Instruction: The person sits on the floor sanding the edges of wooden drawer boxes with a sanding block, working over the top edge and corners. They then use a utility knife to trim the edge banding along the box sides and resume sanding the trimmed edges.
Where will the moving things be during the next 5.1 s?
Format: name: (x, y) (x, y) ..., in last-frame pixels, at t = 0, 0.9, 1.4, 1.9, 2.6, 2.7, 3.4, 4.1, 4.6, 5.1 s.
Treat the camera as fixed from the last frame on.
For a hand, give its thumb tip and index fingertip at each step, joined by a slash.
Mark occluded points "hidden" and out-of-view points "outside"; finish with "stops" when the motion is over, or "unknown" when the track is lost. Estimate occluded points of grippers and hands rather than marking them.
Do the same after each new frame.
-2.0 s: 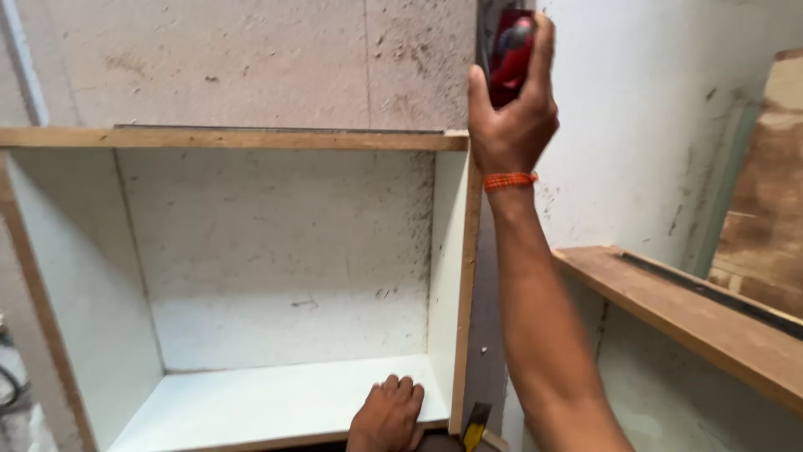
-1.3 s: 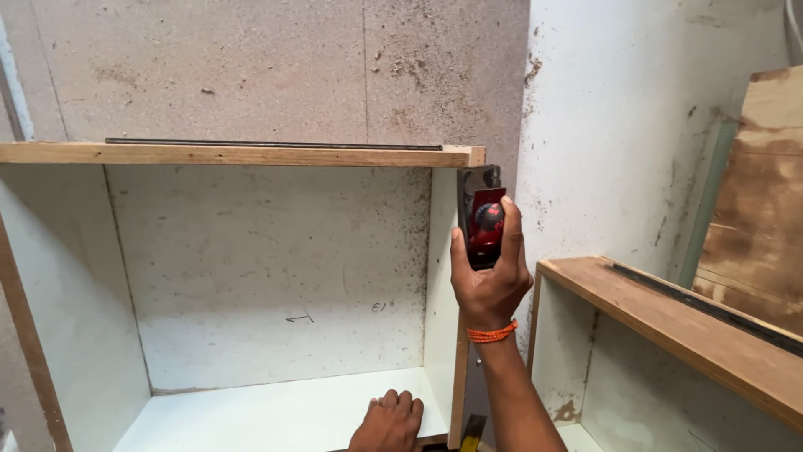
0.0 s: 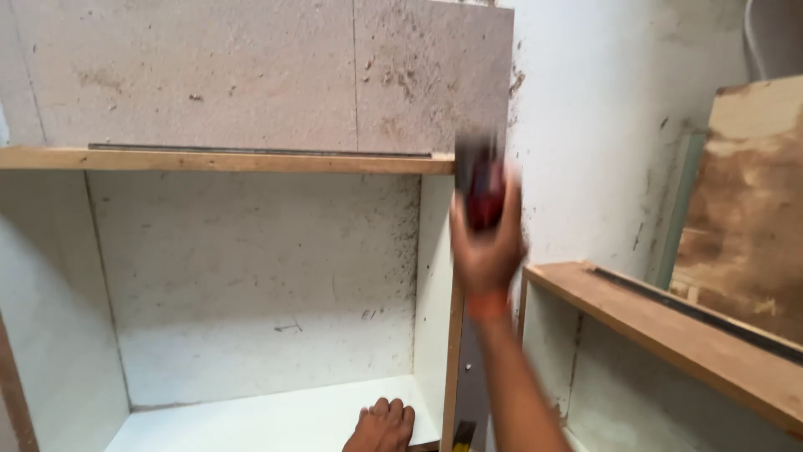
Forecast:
red and black hand plane: (481, 188) (505, 89) (505, 114) (489, 110) (489, 184) (476, 258) (473, 281) outside outside outside
left hand: (406, 433)/(396, 417) (404, 444)/(397, 418) outside/(388, 425) (403, 451)/(390, 418) (405, 451)/(392, 417) (408, 450)/(396, 412) (408, 437)/(395, 412) outside unknown
right hand: (455, 203)/(506, 166) (474, 110)/(522, 73) (480, 130)/(547, 89) (463, 134)/(522, 95) (462, 192)/(521, 164) (447, 266)/(498, 241) (448, 294)/(500, 271) outside outside unknown

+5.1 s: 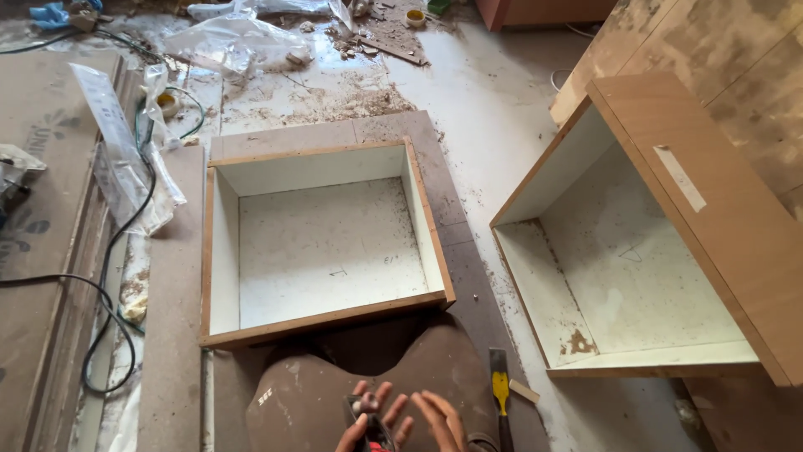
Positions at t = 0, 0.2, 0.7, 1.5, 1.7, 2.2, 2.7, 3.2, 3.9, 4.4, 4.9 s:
red and black hand plane: (431, 399) (406, 392) (444, 196) (429, 174) (410, 121) (414, 126) (423, 153) (440, 154) (443, 157) (455, 205) (419, 289)

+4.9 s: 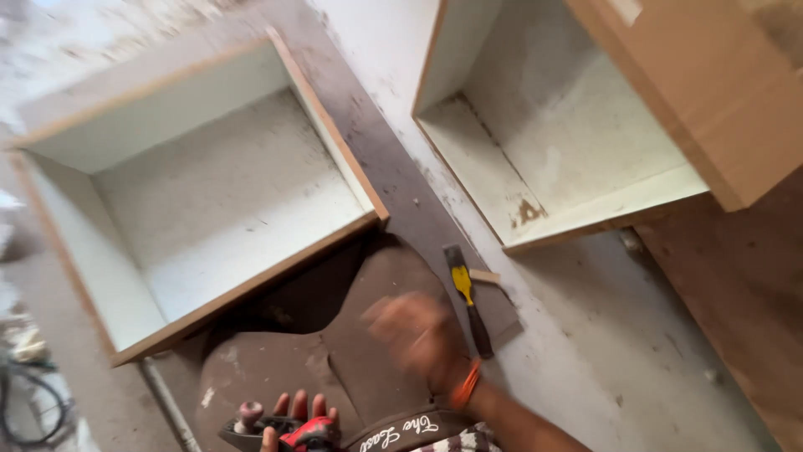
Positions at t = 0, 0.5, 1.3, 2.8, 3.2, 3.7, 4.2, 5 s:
red and black hand plane: (321, 276) (296, 445) (254, 432) outside (278, 411) (280, 383) (293, 367) (373, 215)
chisel with yellow and black handle: (464, 289) (462, 284) (441, 345) (458, 289) hidden hidden hidden (415, 275)
right hand: (389, 327)/(383, 325) (468, 315)/(470, 308) (446, 379)/(433, 380) (463, 355)/(459, 337) unknown

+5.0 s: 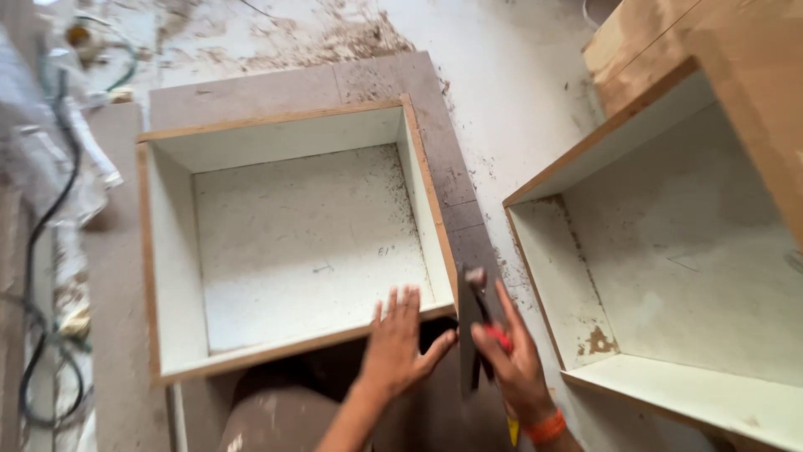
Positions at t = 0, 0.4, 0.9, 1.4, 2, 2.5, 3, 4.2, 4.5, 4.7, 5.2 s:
red and black hand plane: (481, 331) (430, 183) (433, 183) (405, 74) (396, 81) (396, 78) (409, 114) (401, 90) (411, 153) (409, 138) (393, 142)
left hand: (444, 354)/(416, 309) (403, 315)/(401, 296) (408, 324)/(409, 296) (412, 318)/(413, 308) (413, 320)/(412, 310) (411, 316)/(412, 309) (409, 312)/(398, 304) (392, 316)/(385, 314) (393, 315)/(382, 316) (395, 316)/(383, 319) (403, 304)/(396, 307)
right hand: (475, 333)/(497, 286) (421, 202)/(441, 156) (422, 202)/(434, 161) (398, 93)/(405, 50) (388, 101)/(393, 65) (382, 80)/(411, 55) (395, 118)/(419, 98) (388, 93)/(400, 91) (400, 156)/(413, 144) (397, 139)/(410, 132) (395, 161)/(409, 151)

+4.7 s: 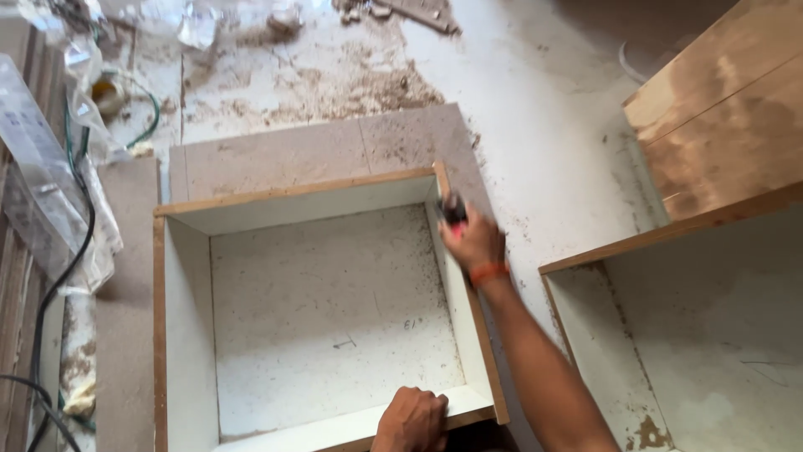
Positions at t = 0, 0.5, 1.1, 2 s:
red and black hand plane: (454, 220) (437, 224) outside outside
left hand: (438, 421)/(425, 425) (443, 393)/(435, 395) outside outside
right hand: (441, 222)/(455, 212) (439, 246)/(453, 232) outside outside

